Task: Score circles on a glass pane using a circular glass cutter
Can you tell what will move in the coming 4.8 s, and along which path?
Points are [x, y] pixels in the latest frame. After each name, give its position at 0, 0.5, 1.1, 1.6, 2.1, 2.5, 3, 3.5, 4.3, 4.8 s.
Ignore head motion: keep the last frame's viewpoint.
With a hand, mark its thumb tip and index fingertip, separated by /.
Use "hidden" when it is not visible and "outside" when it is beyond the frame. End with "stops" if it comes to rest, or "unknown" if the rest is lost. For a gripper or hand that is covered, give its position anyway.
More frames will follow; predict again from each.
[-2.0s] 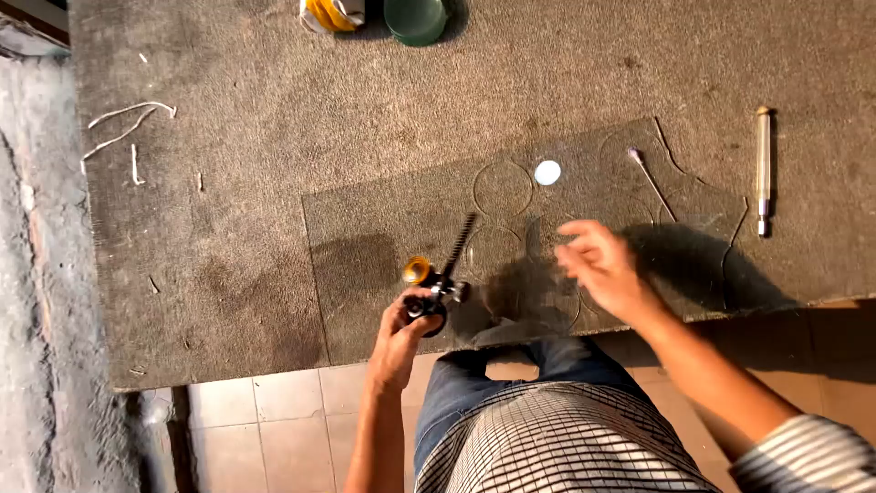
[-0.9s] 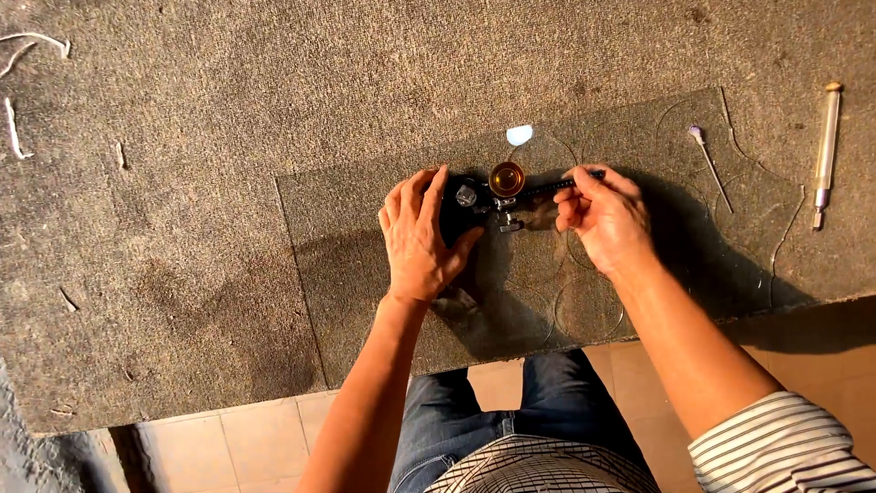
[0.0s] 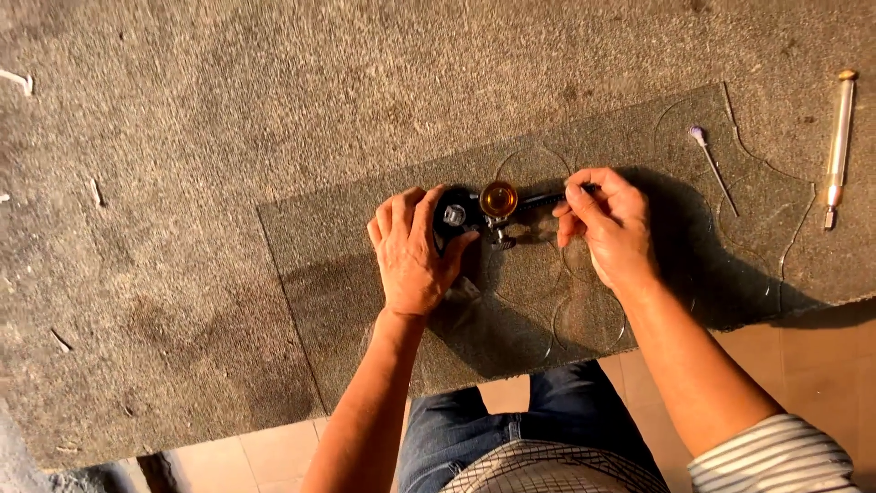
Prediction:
black circular glass cutter with amber knob: [498, 210] [495, 224] [478, 254] [494, 241] [494, 185] [465, 169] [514, 208] [508, 212] hidden hidden
left hand: [480, 235]/[439, 187] [484, 236]/[448, 184] [473, 222]/[439, 186] [474, 221]/[440, 183] [475, 207]/[451, 175] [470, 212]/[443, 173] [471, 215]/[446, 171] [466, 230]/[448, 172] [490, 232]/[487, 193] unknown
right hand: [571, 188]/[567, 186] [572, 215]/[571, 210] [571, 240]/[583, 224] [584, 216]/[588, 203] [544, 95]/[545, 85] [431, 68]/[421, 63] [592, 197]/[589, 196] [586, 209]/[585, 203] [505, 207]/[494, 196] unknown

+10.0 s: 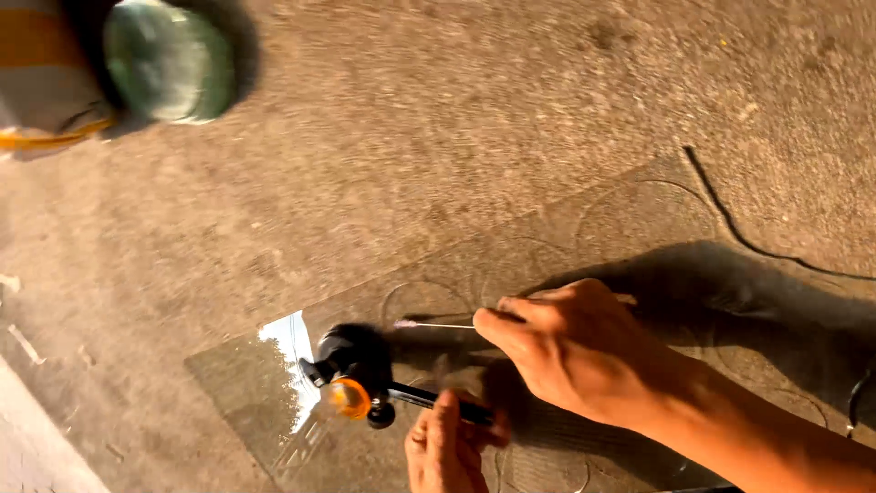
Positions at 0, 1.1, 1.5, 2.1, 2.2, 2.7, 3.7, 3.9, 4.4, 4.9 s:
black circular glass cutter with amber knob: [370, 388] [294, 394] [323, 351] [297, 310] [305, 301] [342, 313] [379, 359] [354, 356] [270, 422] [292, 317]
purple-tipped oil swab: [441, 325] hidden hidden [564, 260] [659, 230] [759, 201] stops
left hand: [444, 398]/[480, 405] [257, 406]/[265, 395] [252, 415]/[247, 405] [164, 294]/[174, 289] [186, 251]/[192, 242] [332, 210]/[335, 223] [240, 449]/[122, 449] [240, 449]/[122, 452] [268, 486]/[176, 488] outside

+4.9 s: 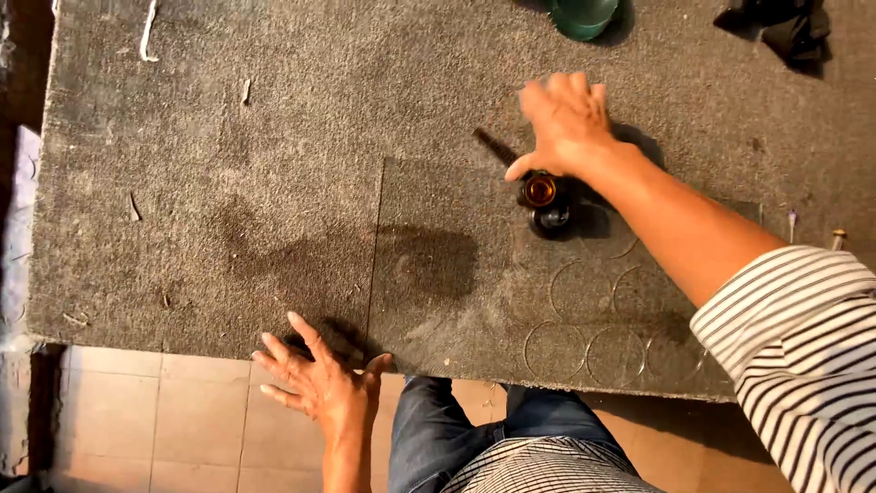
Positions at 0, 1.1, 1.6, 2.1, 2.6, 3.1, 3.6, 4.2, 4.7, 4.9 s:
black circular glass cutter with amber knob: [537, 192] [563, 220] [559, 213] [582, 204] [532, 213] [426, 250] [431, 253] [510, 275] [553, 288] [554, 288]
pen-style glass cutter with brass cap: [838, 241] [838, 241] [838, 241] [838, 241] [801, 268] [655, 258] [616, 255] [844, 275] [859, 288] [859, 288]
left hand: [394, 361]/[289, 318] [548, 275]/[510, 212] [559, 221]/[551, 190] [548, 234]/[537, 194] [540, 245]/[532, 236] [444, 271]/[433, 267] [439, 269]/[437, 266] [513, 307]/[499, 293] [544, 317]/[541, 294] [545, 312]/[542, 277]
right hand: [507, 181]/[540, 116] [561, 213]/[566, 174] [547, 223]/[557, 199] [596, 232]/[616, 223] [777, 281]/[795, 286] [659, 274]/[659, 265] [610, 261]/[609, 258] [819, 305]/[839, 287] [605, 260]/[609, 246] [606, 265]/[606, 263]

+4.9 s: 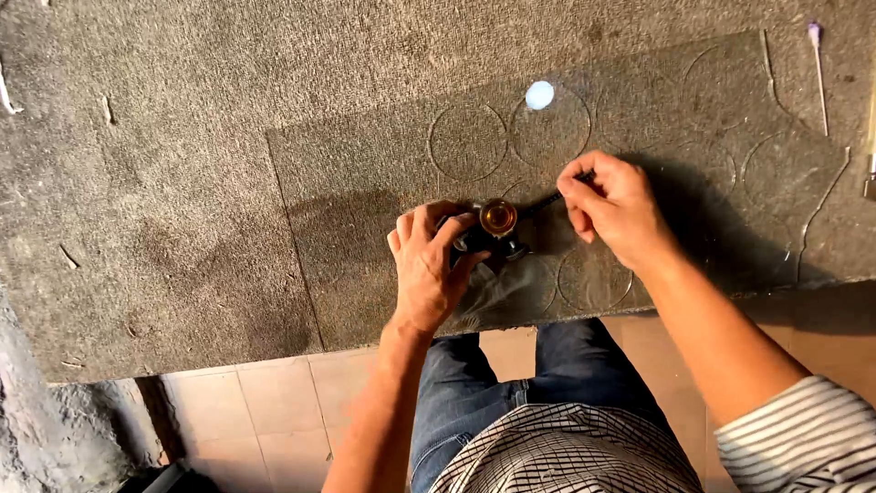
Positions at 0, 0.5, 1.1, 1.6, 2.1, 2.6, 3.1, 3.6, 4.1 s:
black circular glass cutter with amber knob: [498, 227] [494, 249] [492, 269] [498, 278] [506, 267] [510, 250] [513, 247] [509, 235] [463, 227]
left hand: [491, 259]/[475, 221] [483, 263]/[443, 216] [470, 246]/[445, 213] [474, 238]/[442, 204] [457, 255]/[447, 205] [475, 249]/[448, 197] [464, 251]/[453, 202] [471, 257]/[451, 201] [461, 257]/[450, 210]
right hand: [560, 183]/[561, 179] [574, 235]/[569, 235] [572, 249]/[574, 248] [573, 263]/[579, 247] [574, 243]/[578, 234] [573, 236]/[578, 227] [573, 237]/[577, 227] [552, 225]/[565, 209] [436, 250]/[455, 234]

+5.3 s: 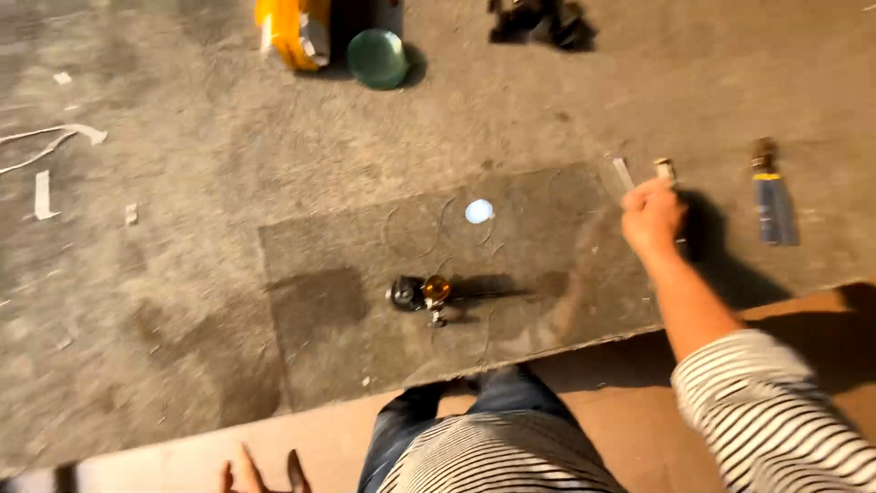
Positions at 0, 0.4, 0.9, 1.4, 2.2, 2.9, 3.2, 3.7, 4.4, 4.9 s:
black circular glass cutter with amber knob: [435, 293] [435, 293] [430, 298] [425, 301] [423, 309] [416, 293] [419, 302] [419, 301] [416, 299] [424, 301]
purple-tipped oil swab: [626, 178] [626, 179] [501, 252] [493, 243] [481, 230] [525, 207] stops
right hand: [630, 204]/[631, 204] [631, 202]/[632, 200] [532, 245]/[519, 236] [494, 267]/[488, 284] [520, 228]/[528, 246] [405, 289]/[405, 269] [399, 300]/[403, 282] [404, 298]/[404, 286] [391, 294]/[398, 285] [386, 280]/[411, 287]

